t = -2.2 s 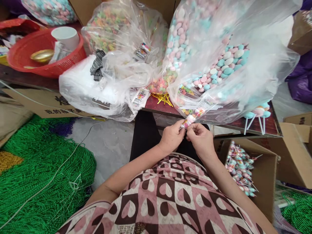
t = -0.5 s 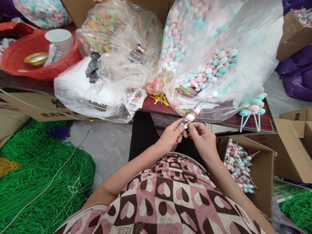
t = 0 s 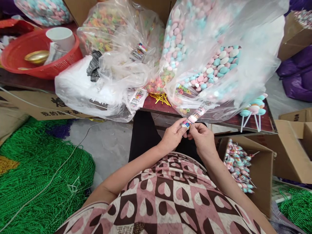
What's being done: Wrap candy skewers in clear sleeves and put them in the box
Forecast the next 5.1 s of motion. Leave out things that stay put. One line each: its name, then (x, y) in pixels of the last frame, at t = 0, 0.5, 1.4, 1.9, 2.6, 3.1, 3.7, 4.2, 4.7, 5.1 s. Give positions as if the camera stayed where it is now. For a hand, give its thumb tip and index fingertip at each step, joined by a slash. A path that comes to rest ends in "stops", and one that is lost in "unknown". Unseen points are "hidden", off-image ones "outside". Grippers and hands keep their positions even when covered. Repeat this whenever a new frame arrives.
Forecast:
clear printed sleeve: (195, 116) (196, 115) (195, 115) (192, 114) (197, 118) (192, 114) (192, 115) (191, 117) (199, 120) (188, 120)
left hand: (187, 127)/(187, 118) (187, 128)/(188, 118) (185, 127)/(186, 119) (185, 128)/(190, 128) (192, 128)/(191, 131) (190, 128)/(190, 128) (189, 127)/(187, 132) (187, 125)/(186, 126) (191, 130)/(191, 139) (194, 122)/(192, 115)
right hand: (189, 125)/(190, 129) (190, 124)/(191, 127) (187, 126)/(189, 129) (188, 127)/(189, 129) (190, 130)/(192, 134) (192, 128)/(190, 127) (192, 129)/(190, 129) (187, 134)/(184, 134) (200, 121)/(195, 116) (186, 126)/(183, 122)

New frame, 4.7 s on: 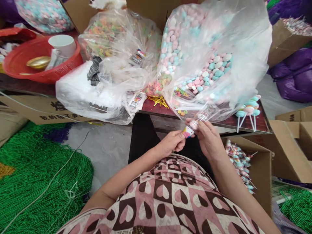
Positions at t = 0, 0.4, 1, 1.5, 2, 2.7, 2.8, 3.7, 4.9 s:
pastel candy skewer: (192, 127) (187, 125) (177, 120) (183, 111) (183, 112) (184, 112) (182, 112) (178, 115) (181, 113)
clear printed sleeve: (196, 122) (186, 121) (175, 114) (180, 109) (181, 110) (183, 110) (180, 109) (176, 112) (180, 111)
left hand: (189, 131)/(190, 140) (191, 123)/(189, 116) (185, 110)/(183, 112) (192, 127)/(183, 124) (185, 125)/(181, 123) (179, 124)/(181, 126) (181, 124)/(181, 126) (179, 127)/(178, 134) (183, 124)/(179, 126)
right hand: (197, 123)/(193, 118) (184, 128)/(181, 123) (182, 136)/(175, 139) (193, 131)/(188, 127) (193, 133)/(186, 129) (191, 133)/(186, 135) (190, 133)/(185, 135) (189, 132)/(182, 133) (188, 133)/(182, 134)

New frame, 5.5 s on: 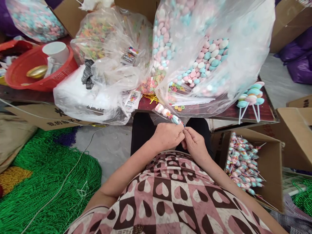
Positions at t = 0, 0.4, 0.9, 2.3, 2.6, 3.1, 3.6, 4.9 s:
pastel candy skewer: (170, 116) (175, 113) (172, 112) (185, 112) (177, 108) (177, 108) (176, 108) (167, 113)
clear printed sleeve: (168, 114) (174, 111) (171, 110) (186, 110) (178, 106) (178, 105) (177, 105) (166, 112)
left hand: (181, 131)/(179, 133) (172, 118)/(175, 119) (186, 119)/(186, 111) (184, 124)/(182, 131) (177, 117)/(175, 125) (175, 118)/(173, 125) unknown
right hand: (183, 130)/(178, 134) (185, 128)/(180, 131) (181, 129)/(179, 138) (185, 108)/(184, 109) (177, 115)/(177, 111) (177, 119)/(178, 120) (176, 117)/(178, 120) (178, 124)/(175, 123)

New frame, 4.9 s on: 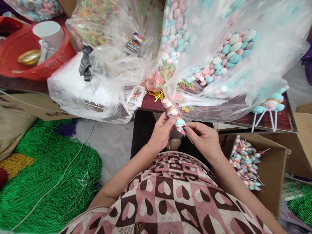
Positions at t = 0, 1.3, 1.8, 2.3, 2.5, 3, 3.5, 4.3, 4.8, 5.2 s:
pastel candy skewer: (175, 116) (177, 116) (177, 117) (175, 117) (176, 117) (176, 116) (176, 116) (177, 108) (170, 115) (174, 117)
clear printed sleeve: (173, 114) (175, 114) (176, 116) (174, 116) (175, 116) (175, 115) (175, 116) (176, 106) (169, 114) (172, 115)
left hand: (178, 115)/(177, 113) (181, 116)/(179, 112) (182, 117)/(180, 114) (178, 114)/(176, 113) (180, 116)/(178, 114) (176, 112)/(175, 112) (178, 114)/(177, 114) (184, 118)/(185, 123) (174, 109)/(178, 109) (180, 114)/(183, 114)
right hand: (185, 128)/(182, 127) (185, 127)/(183, 128) (189, 126)/(187, 128) (189, 124)/(188, 122) (188, 125)/(188, 127) (193, 124)/(192, 126) (190, 124)/(190, 127) (185, 126)/(183, 129) (184, 130)/(182, 133) (183, 130)/(180, 124)

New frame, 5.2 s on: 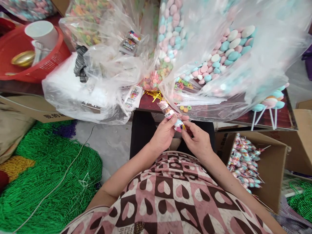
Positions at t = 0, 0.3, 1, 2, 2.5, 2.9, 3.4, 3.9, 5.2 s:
pastel candy skewer: (172, 117) (173, 118) (171, 119) (168, 115) (168, 117) (170, 118) (168, 116) (168, 117) (172, 131)
clear printed sleeve: (171, 115) (171, 116) (170, 118) (167, 115) (167, 116) (168, 117) (167, 115) (167, 117) (172, 130)
left hand: (178, 114)/(181, 115) (175, 112)/(179, 114) (168, 111)/(175, 111) (163, 108)/(170, 106) (165, 111)/(169, 108) (168, 111)/(171, 109) (165, 110)/(168, 109) (164, 110)/(168, 109) (169, 111)/(172, 114)
right hand: (182, 130)/(178, 124) (183, 129)/(179, 122) (184, 129)/(181, 125) (187, 127)/(183, 126) (182, 128)/(180, 128) (182, 129)/(182, 131) (181, 132)/(177, 122) (192, 128)/(188, 121) (177, 139)/(175, 135)

